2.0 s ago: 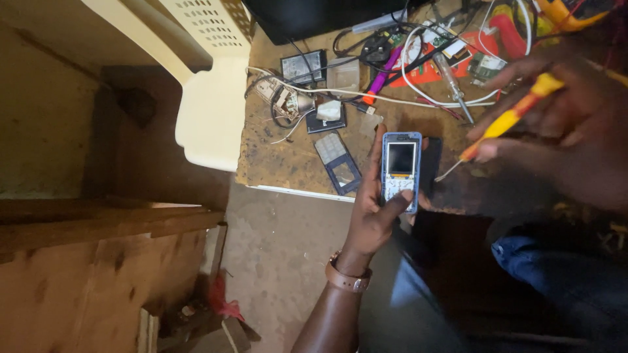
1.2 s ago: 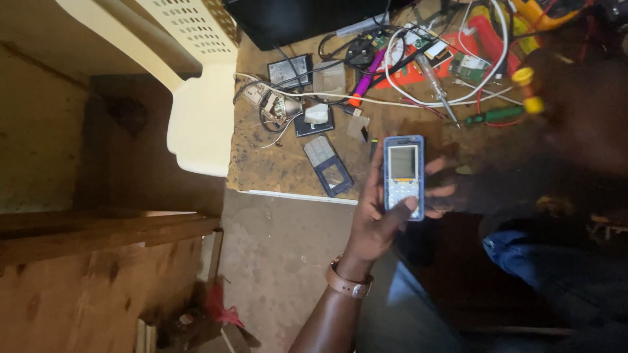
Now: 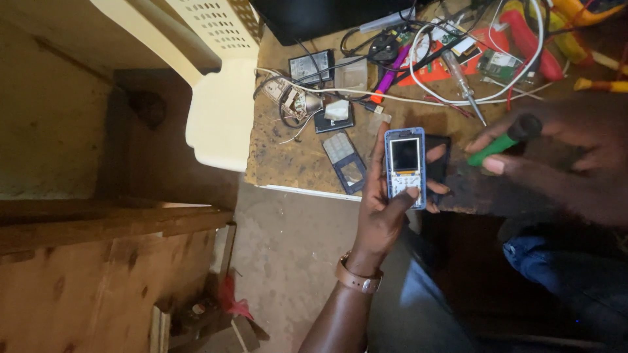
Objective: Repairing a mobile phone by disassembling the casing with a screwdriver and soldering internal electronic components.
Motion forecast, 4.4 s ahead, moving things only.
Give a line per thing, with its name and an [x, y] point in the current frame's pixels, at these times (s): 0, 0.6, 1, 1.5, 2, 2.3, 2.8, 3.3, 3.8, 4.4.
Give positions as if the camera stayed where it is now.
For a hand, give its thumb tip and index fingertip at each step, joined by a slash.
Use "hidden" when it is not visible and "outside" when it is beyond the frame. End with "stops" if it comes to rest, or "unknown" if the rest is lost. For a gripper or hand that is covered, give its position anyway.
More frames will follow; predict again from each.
green screwdriver: [498, 145] [474, 165] [473, 161] [466, 170] [456, 177] [462, 184] [475, 189] [471, 175] [474, 151] [482, 150]
left hand: [419, 189]/[383, 125] [418, 191]/[385, 126] [418, 191]/[384, 127] [422, 192]/[390, 130] [424, 190]/[399, 135] [414, 185]/[383, 133] [424, 189]/[394, 135] [415, 187]/[388, 135] [423, 189]/[394, 139] [420, 189]/[394, 138]
right hand: [491, 166]/[476, 152] [474, 174]/[458, 162] [471, 171]/[455, 158] [468, 183]/[445, 160] [446, 200]/[443, 172] [460, 211]/[431, 178] [440, 196]/[436, 194] [427, 192]/[425, 191] [433, 171]/[436, 178] [436, 171]/[437, 176]

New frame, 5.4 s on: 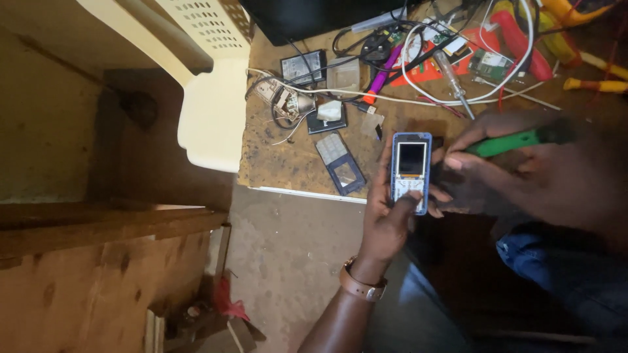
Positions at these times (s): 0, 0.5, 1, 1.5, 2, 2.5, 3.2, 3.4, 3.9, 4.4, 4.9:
blue opened phone body: [410, 174] [410, 174] [409, 174] [405, 171] [418, 176] [413, 174] [344, 157] [342, 158] [338, 159] [380, 162] [472, 206]
green screwdriver: [502, 145] [466, 157] [462, 161] [453, 178] [460, 175] [440, 183] [510, 120] [468, 149] [417, 182] [500, 103] hidden
dark blue phone back cover: [434, 145] [434, 145] [434, 145] [434, 145] [434, 145] [434, 145] [434, 145] [434, 145] [405, 172] [398, 163] [398, 163]
black battery with green stripe: hidden hidden hidden hidden [396, 150] [396, 150] [396, 150] [396, 150] [387, 152] [383, 149] [379, 146]
left hand: [422, 189]/[392, 135] [418, 190]/[392, 137] [418, 190]/[390, 136] [412, 189]/[386, 136] [426, 191]/[397, 139] [420, 189]/[395, 142] [344, 171]/[330, 132] [335, 172]/[323, 133] [330, 173]/[320, 134] [367, 185]/[371, 137] [478, 233]/[453, 158]
right hand: [452, 160]/[450, 164] [426, 177]/[428, 179] [425, 180]/[427, 183] [429, 193]/[423, 187] [425, 185]/[442, 191] [437, 193]/[433, 183] [477, 142]/[476, 134] [481, 164]/[448, 137] [423, 191]/[404, 171] [512, 126]/[497, 97] [515, 165]/[492, 142]

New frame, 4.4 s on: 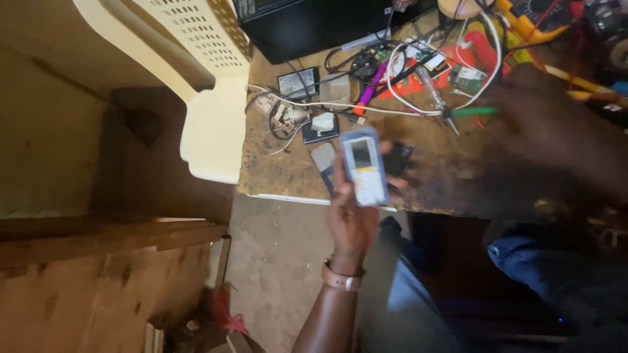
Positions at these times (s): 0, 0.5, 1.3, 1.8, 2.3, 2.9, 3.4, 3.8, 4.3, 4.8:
blue opened phone body: [365, 167] [446, 203] [421, 194] [425, 197] stops
green screwdriver: [473, 112] hidden hidden [506, 116] stops
left hand: [353, 187]/[357, 145] [451, 226]/[429, 161] [429, 215]/[401, 152] [424, 221]/[399, 156] [426, 224]/[406, 159] stops
right hand: [486, 132]/[472, 107] [483, 166]/[462, 146] [454, 201]/[439, 202] [446, 197]/[423, 157] [444, 195]/[422, 162] stops

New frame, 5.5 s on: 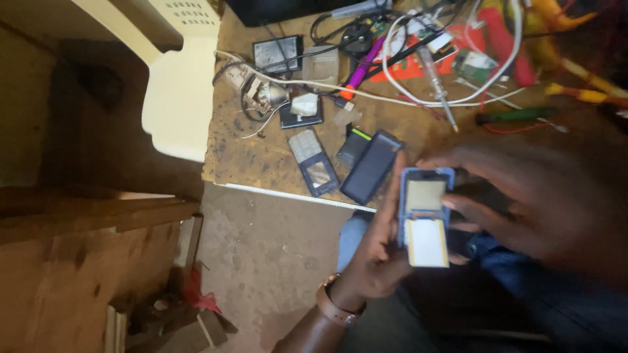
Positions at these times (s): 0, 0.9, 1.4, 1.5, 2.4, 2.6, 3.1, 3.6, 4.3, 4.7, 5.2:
blue opened phone body: [426, 211] [473, 196] [510, 192] [507, 191] [507, 182] [507, 182] [514, 190] [518, 185] [528, 186] stops
green screwdriver: [513, 116] [513, 116] [513, 116] [513, 116] [503, 133] [515, 129] outside outside outside outside outside
small clear plastic container: [321, 66] [321, 66] [321, 66] [321, 66] [321, 66] [321, 66] [321, 66] [323, 62] [327, 56] [454, 127] [505, 191]
left hand: [427, 262]/[398, 159] [482, 231]/[474, 168] [499, 211]/[531, 170] [500, 209]/[530, 167] [514, 200]/[505, 154] [513, 198]/[503, 155] [508, 199]/[502, 168] [507, 193]/[494, 156] [345, 63]/[283, 38] [473, 154]/[411, 104] [513, 219]/[485, 220]
right hand: [448, 200]/[425, 164] outside outside outside [511, 141]/[512, 127] [521, 142]/[525, 119] outside unknown

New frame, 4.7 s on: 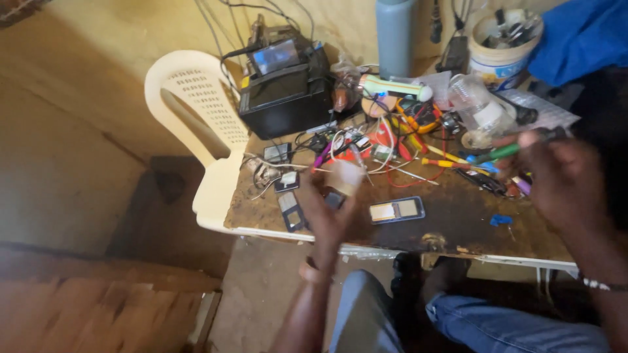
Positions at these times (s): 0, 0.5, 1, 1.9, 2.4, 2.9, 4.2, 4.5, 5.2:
green screwdriver: [508, 150] [419, 216] [408, 221] [410, 221] [412, 219] [413, 217] [418, 208] [419, 206] [446, 188]
small clear plastic container: [345, 176] [357, 201] [355, 201] [354, 202] [355, 202] [355, 203] [356, 202] [356, 202] [334, 178]
left hand: [352, 188]/[315, 164] [367, 217]/[327, 203] [365, 218]/[325, 202] [365, 217]/[324, 200] [366, 218]/[325, 202] [365, 220]/[325, 202] [369, 220]/[325, 201] [367, 220]/[328, 202] [344, 188]/[309, 170]
right hand: [525, 133]/[496, 147] [416, 220]/[407, 210] [405, 227]/[393, 214] [407, 227]/[395, 216] [409, 225]/[399, 213] [412, 220]/[400, 211] [420, 212]/[408, 205] [418, 211]/[410, 203] [441, 184]/[431, 197]

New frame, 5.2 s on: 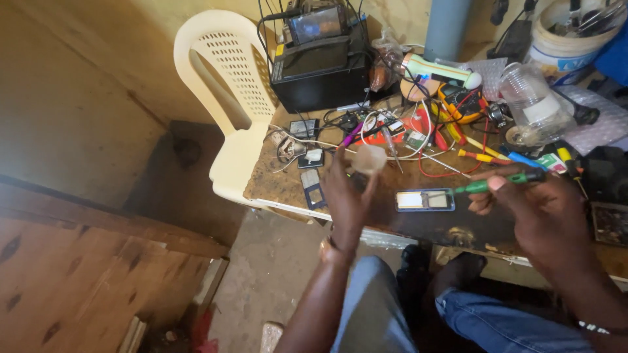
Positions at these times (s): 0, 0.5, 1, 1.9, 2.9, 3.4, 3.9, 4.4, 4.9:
green screwdriver: [496, 182] [500, 178] [479, 186] [474, 195] [472, 189] stops
small clear plastic container: [369, 160] [360, 151] stops
left hand: [377, 171]/[344, 148] [371, 166]/[347, 136] [411, 208]/[407, 179] stops
right hand: [491, 177]/[476, 191] [502, 172]/[489, 172] [478, 186]/[472, 185] [471, 204]/[472, 195] [468, 196]/[469, 188] [467, 191]/[472, 185] [467, 190]/[473, 184] [468, 189]/[476, 182] [467, 179]/[480, 181]

